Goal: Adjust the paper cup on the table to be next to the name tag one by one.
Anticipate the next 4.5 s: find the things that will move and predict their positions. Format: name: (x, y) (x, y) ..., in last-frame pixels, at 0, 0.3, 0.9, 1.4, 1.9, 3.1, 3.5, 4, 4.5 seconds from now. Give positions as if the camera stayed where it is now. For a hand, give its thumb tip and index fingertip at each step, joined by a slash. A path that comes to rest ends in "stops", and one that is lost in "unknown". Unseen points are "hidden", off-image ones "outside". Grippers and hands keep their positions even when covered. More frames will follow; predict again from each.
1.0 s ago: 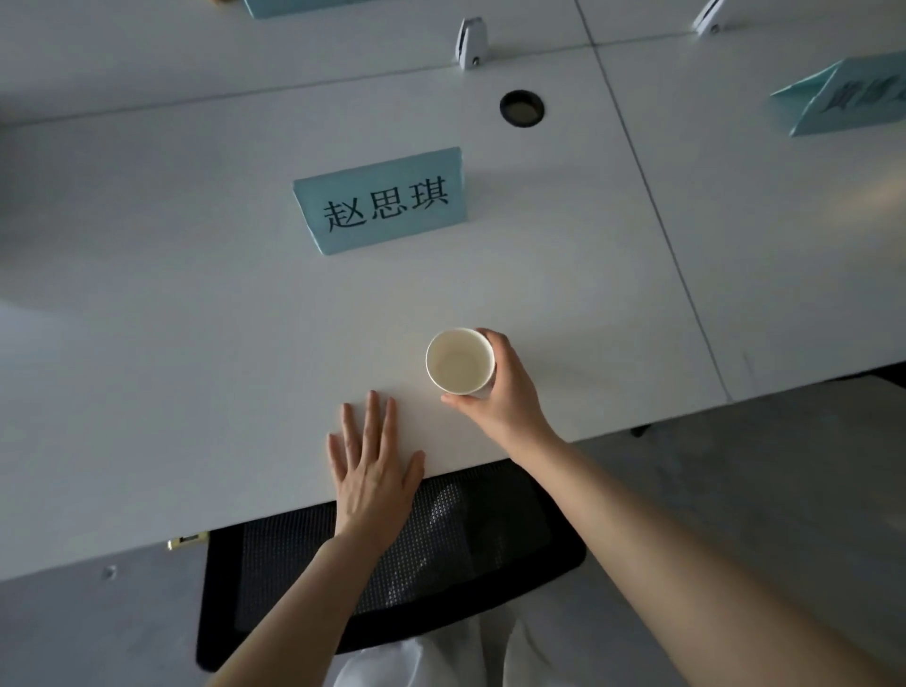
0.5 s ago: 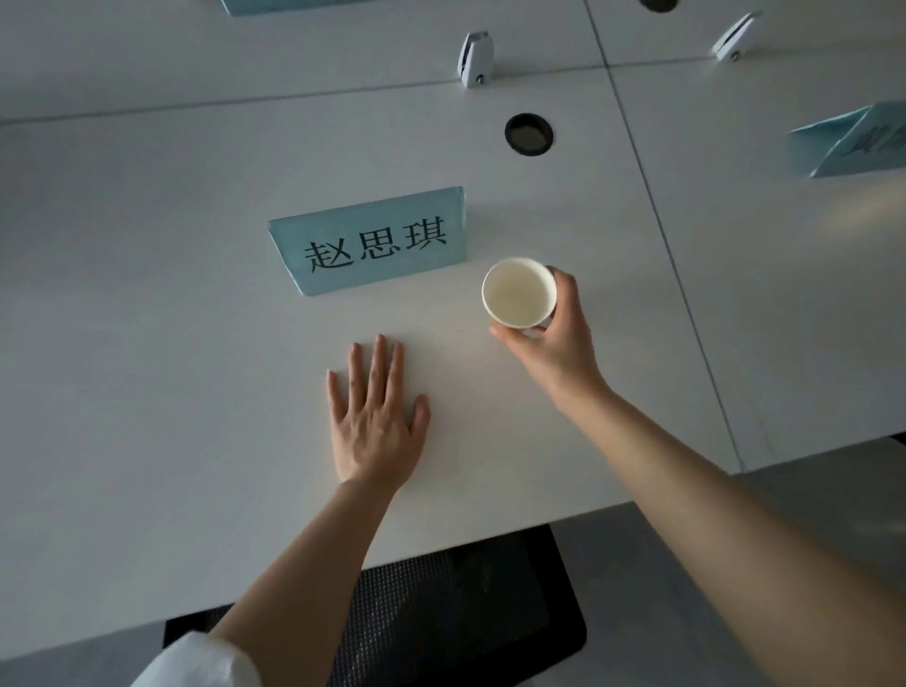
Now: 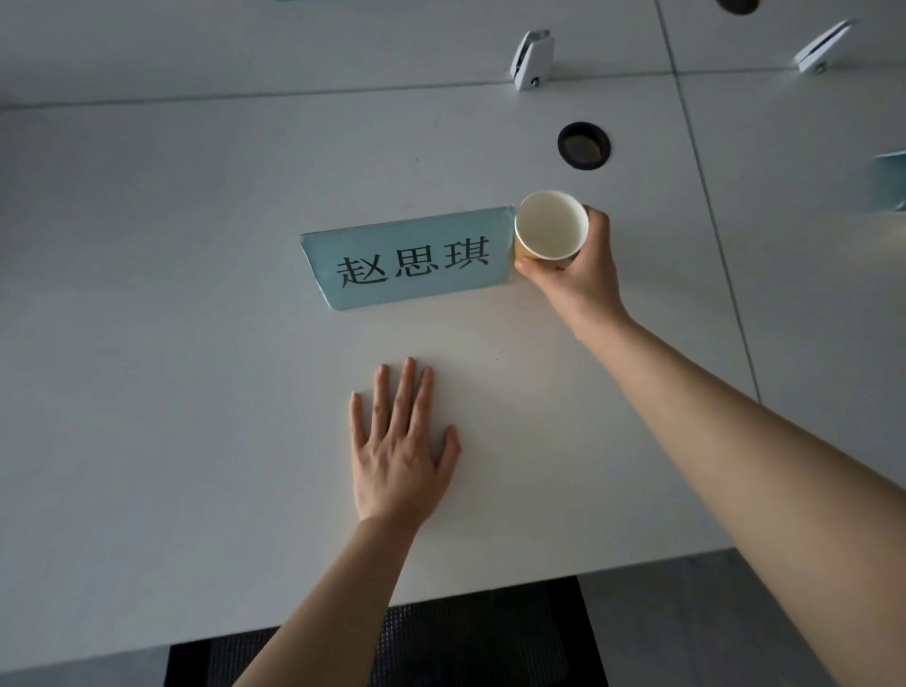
left hand: (445, 429)/(419, 374) (451, 433)/(421, 375) (564, 522)/(554, 459) (897, 663)/(885, 607) outside outside outside outside outside
right hand: (519, 259)/(568, 212) (544, 309)/(567, 276) (755, 610)/(756, 575) outside outside outside outside outside outside

